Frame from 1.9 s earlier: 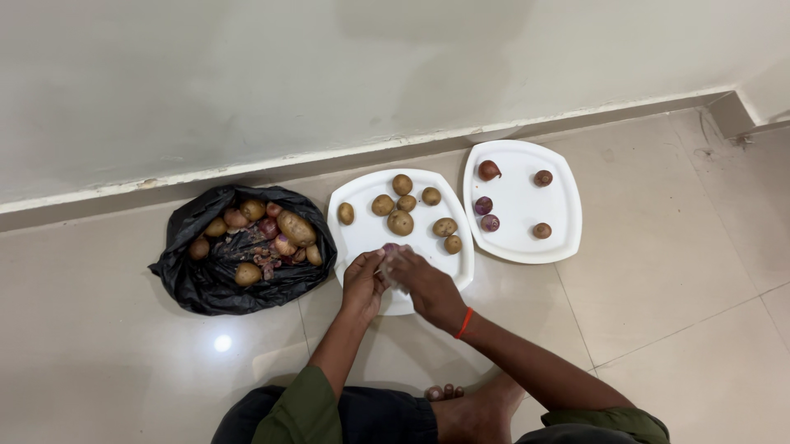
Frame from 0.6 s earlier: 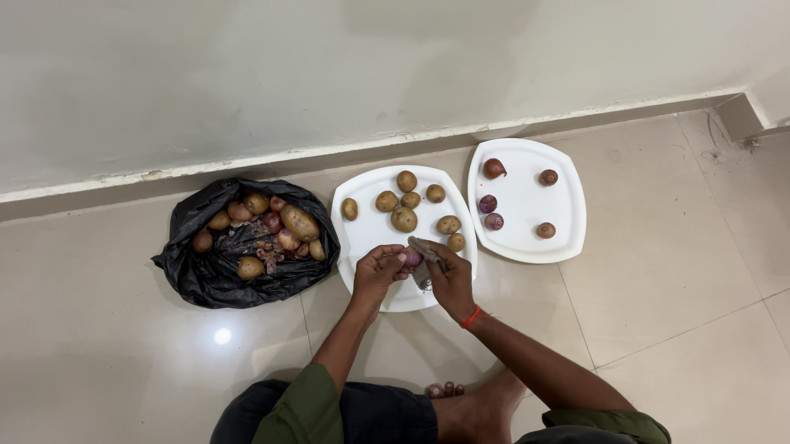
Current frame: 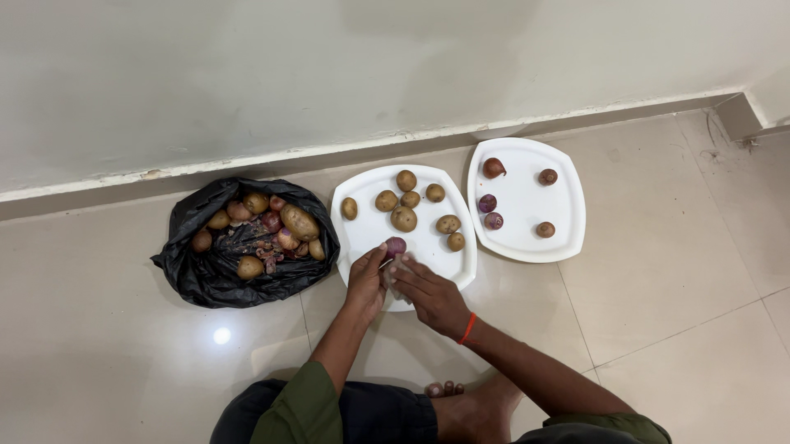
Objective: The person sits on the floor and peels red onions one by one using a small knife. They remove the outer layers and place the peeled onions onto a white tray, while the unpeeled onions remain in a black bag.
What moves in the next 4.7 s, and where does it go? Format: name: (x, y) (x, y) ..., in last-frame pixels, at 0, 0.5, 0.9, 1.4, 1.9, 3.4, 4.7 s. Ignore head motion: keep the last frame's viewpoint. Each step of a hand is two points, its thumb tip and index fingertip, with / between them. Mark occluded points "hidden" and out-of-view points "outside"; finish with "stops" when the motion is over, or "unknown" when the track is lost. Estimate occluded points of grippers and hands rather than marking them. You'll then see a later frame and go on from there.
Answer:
small red onion: (395, 248) (404, 259) (392, 247) (408, 260) (391, 244) (397, 250) (403, 255)
small grey cloth: (395, 274) (417, 260) (409, 279) (422, 265) (414, 280) (412, 261) (420, 269)
left hand: (383, 247)/(393, 249) (402, 259)/(405, 253) (384, 246)/(388, 244) (402, 258)/(408, 252) (382, 247)/(390, 242) (397, 253)/(400, 243) (407, 262)/(399, 247)
right hand: (415, 287)/(397, 281) (432, 268)/(415, 245) (430, 289)/(408, 271) (432, 264)/(417, 244) (434, 288)/(410, 272) (428, 273)/(408, 250) (426, 266)/(417, 255)

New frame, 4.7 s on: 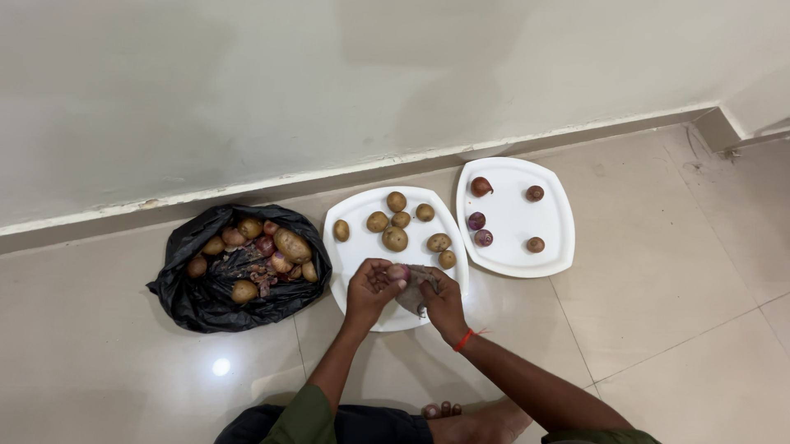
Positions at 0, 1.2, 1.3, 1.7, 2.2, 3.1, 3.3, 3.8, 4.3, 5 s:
left hand: (401, 281)/(393, 267) (405, 280)/(401, 269) (409, 285)/(409, 270) (400, 279)/(383, 271) (409, 287)/(398, 271) (405, 281)/(396, 264) (412, 287)/(402, 266) (410, 283)/(395, 261) (408, 280)/(400, 265) (413, 289)/(403, 269)

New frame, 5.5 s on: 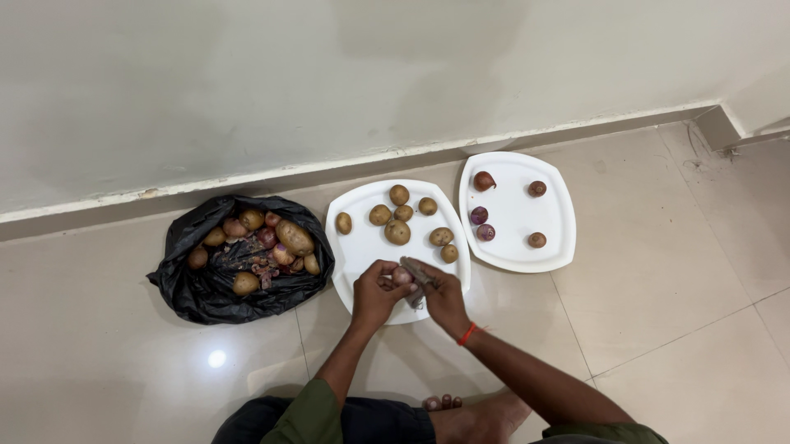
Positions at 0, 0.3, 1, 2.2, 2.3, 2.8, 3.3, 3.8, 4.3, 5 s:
small red onion: (401, 276) (402, 274) (404, 274) (385, 259) (390, 262) (393, 269) (395, 269) (391, 271) (388, 268) (401, 273)
small grey cloth: (416, 276) (415, 276) (416, 279) (409, 293) (417, 281) (404, 276) (417, 281) (410, 276) (413, 284) (419, 281)
left hand: (413, 285)/(401, 270) (412, 287)/(399, 263) (411, 284)/(399, 273) (376, 258)/(387, 252) (383, 263)/(390, 251) (388, 265)/(397, 261) (400, 275)/(393, 254) (390, 270)/(393, 264) (385, 264)/(388, 263) (394, 273)/(400, 266)
right hand: (420, 281)/(407, 259) (420, 278)/(407, 258) (423, 277)/(409, 259) (426, 299)/(401, 279) (431, 287)/(415, 260) (424, 285)/(399, 269) (424, 279)/(415, 262) (425, 285)/(405, 260) (424, 286)/(411, 268) (416, 274)/(407, 263)

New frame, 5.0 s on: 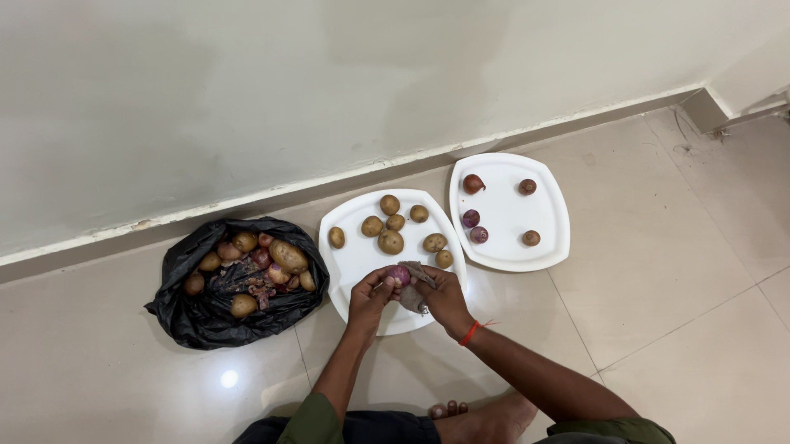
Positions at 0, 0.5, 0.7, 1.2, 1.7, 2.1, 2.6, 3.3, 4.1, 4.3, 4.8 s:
small red onion: (399, 277) (394, 276) (394, 276) (397, 280) (400, 283) (393, 282) (398, 275) (401, 280) (402, 282) (396, 277) (381, 271)
small grey cloth: (416, 285) (408, 275) (399, 286) (393, 287) (406, 279) (395, 283) (426, 271) (409, 275) (419, 279) (425, 275) (427, 267)
left hand: (391, 278)/(397, 271) (380, 275)/(394, 270) (383, 281)/(398, 276) (385, 284)/(393, 279) (393, 281)/(394, 282) (391, 281)/(399, 269) (388, 276)/(399, 266) (389, 276)/(402, 273) (391, 280)/(402, 273) (382, 277)/(397, 272) (365, 270)/(381, 261)
right hand: (413, 278)/(403, 268) (424, 287)/(404, 265) (398, 319)/(379, 307) (405, 303)/(388, 294) (419, 290)/(398, 271) (421, 294)/(397, 276) (434, 272)/(425, 254) (424, 285)/(401, 272) (432, 284)/(408, 263) (439, 281)/(418, 256) (439, 273)/(422, 249)

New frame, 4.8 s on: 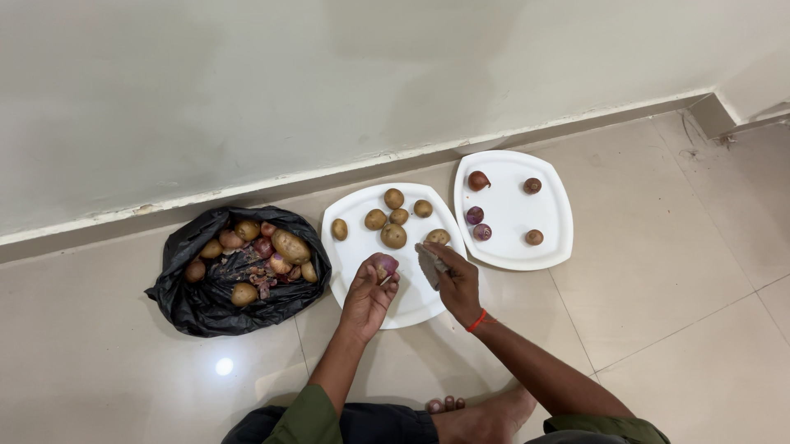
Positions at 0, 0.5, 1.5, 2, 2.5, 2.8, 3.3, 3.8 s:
small grey cloth: (430, 263) (399, 286) (399, 276) (426, 252) (393, 272) (384, 277) (432, 257) (391, 278)
left hand: (368, 264)/(383, 256) (386, 274)/(398, 268) (392, 272)/(402, 266) (371, 259)/(387, 248) (377, 263)/(391, 260) (376, 264)/(390, 260) (375, 259)/(393, 254) (379, 266)/(394, 265)
right hand: (442, 269)/(426, 245) (406, 304)/(382, 298) (422, 286)/(402, 266) (436, 254)/(424, 231) (411, 279)/(390, 267) (399, 295)/(379, 290) (446, 261)/(427, 238) (395, 308)/(375, 299)

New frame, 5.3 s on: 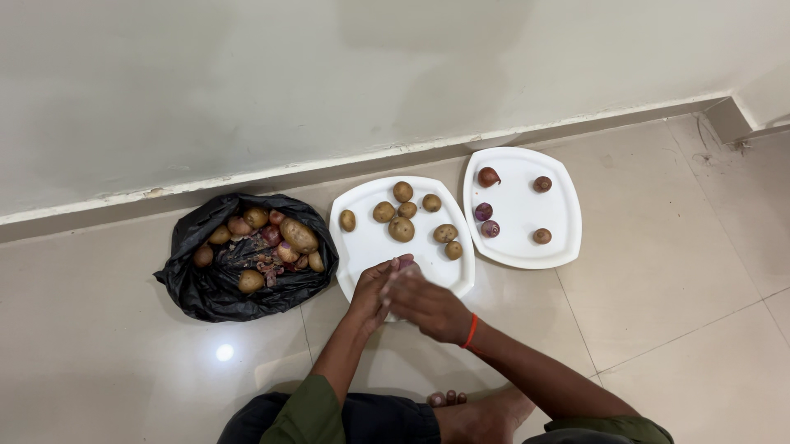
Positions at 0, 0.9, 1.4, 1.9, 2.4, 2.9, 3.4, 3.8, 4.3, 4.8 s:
small grey cloth: (400, 279) (446, 251) (416, 261) (401, 272) (437, 256) (402, 268) (424, 272) (413, 271) (414, 276) (419, 279)
left hand: (394, 262)/(408, 263) (388, 256)/(406, 260) (389, 253)/(404, 256) (394, 258)/(407, 264) (385, 256)/(404, 253) (391, 259)/(406, 259) (400, 267)/(404, 257) (394, 265)/(407, 271) (400, 270)/(399, 253) (415, 279)/(403, 254)
right hand: (404, 303)/(390, 295) (461, 259)/(440, 236) (431, 270)/(410, 254) (418, 278)/(399, 270) (453, 264)/(432, 240) (413, 280)/(396, 272) (433, 276)/(415, 253) (427, 279)/(408, 257) (428, 281)/(409, 256) (424, 275)/(411, 261)

